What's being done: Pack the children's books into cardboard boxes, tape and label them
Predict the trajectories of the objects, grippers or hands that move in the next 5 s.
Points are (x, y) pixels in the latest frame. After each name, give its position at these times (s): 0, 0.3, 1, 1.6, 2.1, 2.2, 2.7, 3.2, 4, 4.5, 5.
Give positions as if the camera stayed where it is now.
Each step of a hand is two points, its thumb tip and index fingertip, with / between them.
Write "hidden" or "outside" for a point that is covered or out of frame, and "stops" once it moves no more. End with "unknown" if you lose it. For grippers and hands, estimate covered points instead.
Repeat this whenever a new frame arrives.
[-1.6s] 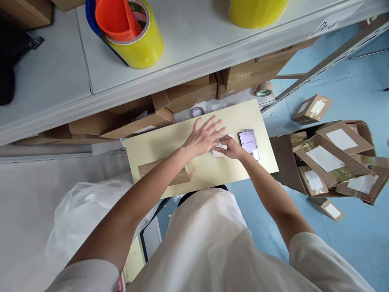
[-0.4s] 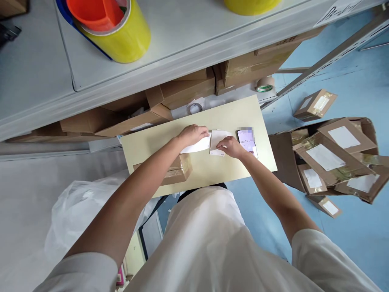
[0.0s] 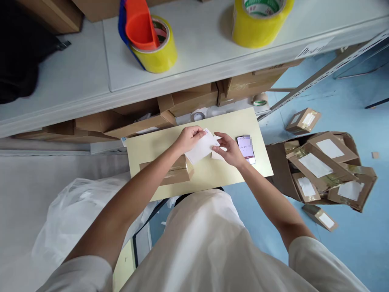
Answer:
white adhesive label: (202, 147) (188, 165) (119, 244) (112, 251) (88, 245) (91, 244) (107, 230) (97, 230) (117, 238) (132, 214) (145, 183)
white label backing paper: hidden hidden hidden hidden hidden hidden hidden hidden (64, 281) (84, 246) (83, 228)
left hand: (207, 132)/(203, 137) (178, 172)/(177, 167) (97, 262)/(115, 243) (94, 274)/(113, 255) (86, 271)/(106, 257) (85, 272)/(105, 255) (105, 257)/(119, 246) (98, 263)/(116, 249) (98, 244)/(113, 236) (99, 219)/(107, 219) (66, 236)/(70, 235)
right hand: (214, 148)/(214, 134) (202, 159)/(209, 141) (120, 251)/(114, 237) (121, 260)/(112, 246) (114, 259)/(88, 254) (115, 257)/(90, 250) (123, 249)/(111, 237) (119, 253)/(107, 239) (119, 246)/(131, 237) (145, 212)/(155, 210) (159, 185)/(168, 181)

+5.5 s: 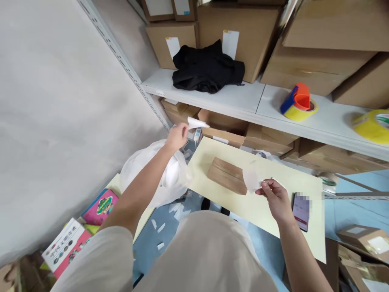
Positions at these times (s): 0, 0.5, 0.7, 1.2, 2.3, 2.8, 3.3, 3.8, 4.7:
white adhesive label: (252, 179) (260, 189) (259, 174) (244, 165) (230, 174) stops
white label backing paper: (197, 123) (220, 122) (228, 121) hidden hidden hidden hidden hidden hidden
right hand: (261, 184)/(260, 187) (269, 193)/(266, 196) (264, 179)/(261, 184) (260, 176)/(266, 167) (242, 177)/(242, 179) (242, 179)/(245, 176) (227, 180)/(234, 169) (241, 182)/(247, 174) (244, 185)/(247, 183)

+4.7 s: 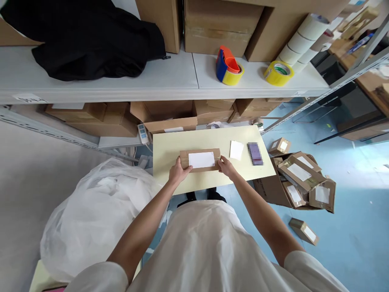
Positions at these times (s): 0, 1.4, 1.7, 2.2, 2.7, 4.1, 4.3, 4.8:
white adhesive label: (201, 160) (306, 171) (300, 172) stops
small taped cardboard box: (200, 161) (308, 173) (301, 174) stops
left hand: (192, 167)/(181, 157) (326, 167)/(319, 155) (264, 171)/(260, 166) (187, 195)/(183, 187) (171, 249)/(163, 241) outside outside outside
right hand: (218, 160)/(218, 157) (338, 191)/(353, 190) (292, 184)/(295, 176) (205, 180)/(199, 181) (180, 220)/(181, 226) outside outside outside

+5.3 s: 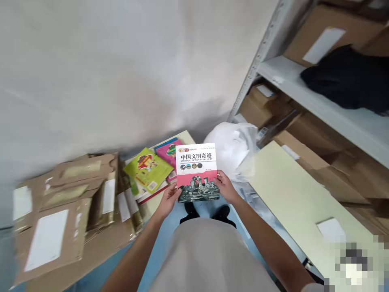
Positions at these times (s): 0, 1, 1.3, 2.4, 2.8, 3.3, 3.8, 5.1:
white and pink children's book: (198, 172) (326, 196) (327, 189) (349, 201) (358, 191) (352, 180) (358, 194) (359, 199)
left hand: (184, 188)/(185, 180) (302, 186)/(295, 186) (304, 179)/(297, 179) (308, 188)/(299, 184) (320, 184)/(310, 186) (315, 172)/(302, 170) (321, 183)/(311, 181) (317, 182)/(308, 180)
right hand: (213, 178)/(212, 174) (344, 214)/(328, 208) (348, 200)/(334, 198) outside outside outside/(387, 192) outside outside

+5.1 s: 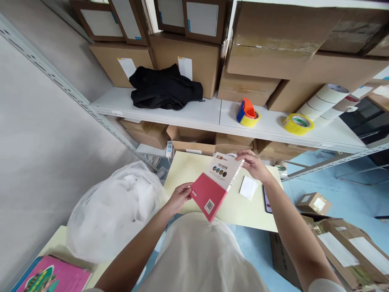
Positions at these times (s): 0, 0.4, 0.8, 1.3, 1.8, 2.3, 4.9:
white and pink children's book: (216, 185) (213, 175) (213, 176) (207, 180) (191, 175) (184, 165) (185, 167)
orange and blue tape dispenser with yellow tape: (247, 114) (247, 114) (247, 114) (247, 114) (247, 114) (247, 114) (233, 186)
left hand: (194, 189)/(196, 185) (189, 184)/(198, 184) (196, 184)/(198, 184) (194, 185)/(197, 186) (179, 188)/(180, 178) (172, 176)/(175, 169) (232, 193)/(228, 185)
right hand: (238, 164)/(235, 161) (229, 159)/(226, 159) (231, 166)/(230, 164) (221, 191)/(222, 178) (201, 181)/(203, 179) (194, 174)/(192, 171) unknown

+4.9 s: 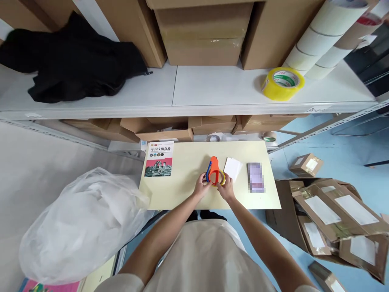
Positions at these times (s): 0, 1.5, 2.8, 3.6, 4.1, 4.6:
white foam wrapping sheet: hidden (113, 212) (5, 234) (127, 210) (163, 199) (171, 193)
left hand: (213, 182)/(209, 173) (105, 211)/(115, 201) outside (82, 216)/(84, 202) (126, 187)/(134, 179) (172, 209)/(176, 195)

